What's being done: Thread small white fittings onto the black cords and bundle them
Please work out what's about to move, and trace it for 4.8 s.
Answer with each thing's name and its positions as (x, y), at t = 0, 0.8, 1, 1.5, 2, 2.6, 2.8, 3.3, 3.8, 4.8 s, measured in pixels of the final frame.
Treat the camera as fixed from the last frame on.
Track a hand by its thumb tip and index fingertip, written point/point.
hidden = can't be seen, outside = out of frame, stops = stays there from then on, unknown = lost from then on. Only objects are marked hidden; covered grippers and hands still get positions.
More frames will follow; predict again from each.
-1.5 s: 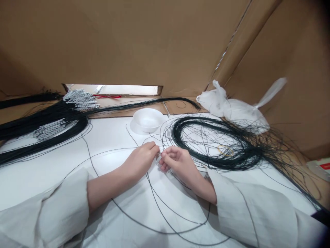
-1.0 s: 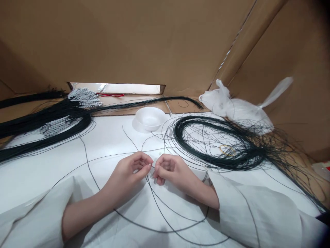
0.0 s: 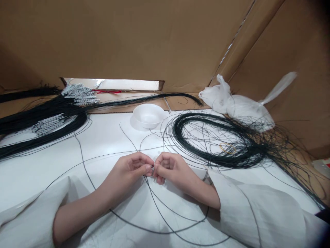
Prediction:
thin black cord: (155, 165) (155, 165) (155, 165) (155, 164) (155, 165) (156, 164) (156, 164) (156, 164) (155, 166) (168, 151)
left hand: (153, 165)/(155, 165) (153, 164)/(154, 163) (152, 164)/(153, 164) (153, 165)/(154, 165) (154, 165)/(155, 167) (152, 164)/(153, 166) (151, 163)/(154, 165) (150, 164)/(153, 166) (148, 167)/(155, 168) (158, 154)/(159, 152)
right hand: (154, 170)/(156, 171) (156, 170)/(157, 171) (156, 170)/(157, 170) (156, 171)/(157, 171) (156, 170)/(156, 171) (156, 170)/(156, 171) (156, 170)/(156, 170) (156, 171)/(156, 171) (151, 165)/(155, 169) (168, 146)/(170, 149)

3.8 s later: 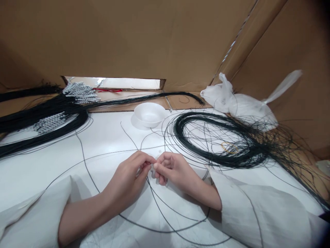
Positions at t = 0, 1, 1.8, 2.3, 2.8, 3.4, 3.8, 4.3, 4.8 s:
thin black cord: (156, 165) (169, 150) (158, 165) stops
small white fitting: (160, 151) (160, 149) (154, 163) stops
left hand: (149, 166)/(156, 167) (159, 153)/(160, 151) (152, 161)/(155, 162) stops
right hand: (152, 164)/(156, 168) (169, 145)/(171, 148) (159, 169)/(159, 168) stops

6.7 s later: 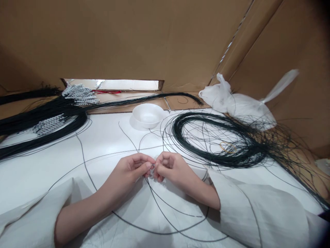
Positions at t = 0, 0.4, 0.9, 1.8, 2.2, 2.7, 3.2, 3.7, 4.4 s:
left hand: (154, 162)/(156, 165) (153, 163)/(156, 165) (152, 163)/(153, 160) (152, 163)/(154, 165) (153, 164)/(155, 165) (151, 163)/(152, 159) (154, 163)/(154, 163) (153, 164)/(155, 168) (153, 167)/(155, 170)

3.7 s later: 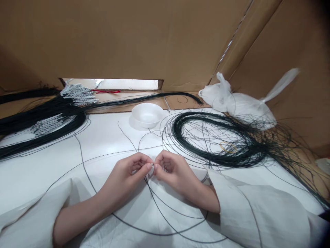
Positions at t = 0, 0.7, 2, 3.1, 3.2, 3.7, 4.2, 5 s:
thin black cord: (155, 164) (155, 165) (155, 165) (154, 167) (154, 168) (154, 173) (153, 172) (155, 170)
small white fitting: (153, 164) (153, 165) (153, 165) (152, 165) (152, 167) (152, 173) (151, 171) (152, 169)
left hand: (153, 165)/(154, 168) (153, 167)/(154, 170) (153, 163)/(153, 170) (153, 163)/(154, 170) (153, 164)/(154, 170) (151, 172)/(154, 177) (150, 169)/(154, 174) (153, 167)/(155, 176)
right hand: (154, 167)/(157, 170) (156, 168)/(157, 171) (154, 166)/(156, 169) (156, 170)/(158, 174) (156, 171)/(158, 175) (157, 177)/(156, 179) (157, 176)/(155, 177) (158, 174)/(157, 175)

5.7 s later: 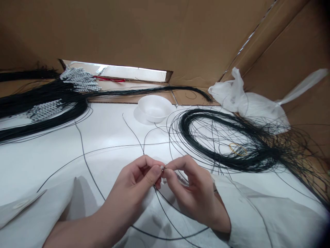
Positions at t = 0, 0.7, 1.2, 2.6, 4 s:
right hand: (167, 174)/(168, 175) (164, 173)/(165, 173) (166, 171)/(168, 174) (165, 167)/(168, 171) (165, 170)/(168, 172)

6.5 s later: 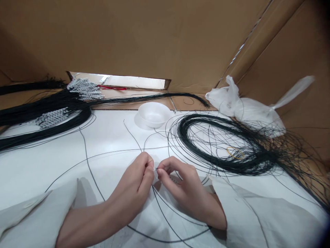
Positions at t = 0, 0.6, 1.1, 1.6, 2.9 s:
thin black cord: (157, 169) (158, 168) (159, 169) (158, 167) (162, 163)
small white fitting: (154, 169) (156, 168) (158, 168) (157, 167) (160, 163)
left hand: (152, 163)/(149, 175) (155, 166)/(152, 174) (158, 168)/(155, 178) (156, 166)/(153, 175) (159, 162)/(157, 166)
right hand: (160, 172)/(158, 174) (161, 170)/(161, 174) (162, 173)/(160, 174) (161, 166)/(160, 169) (165, 166)/(164, 168)

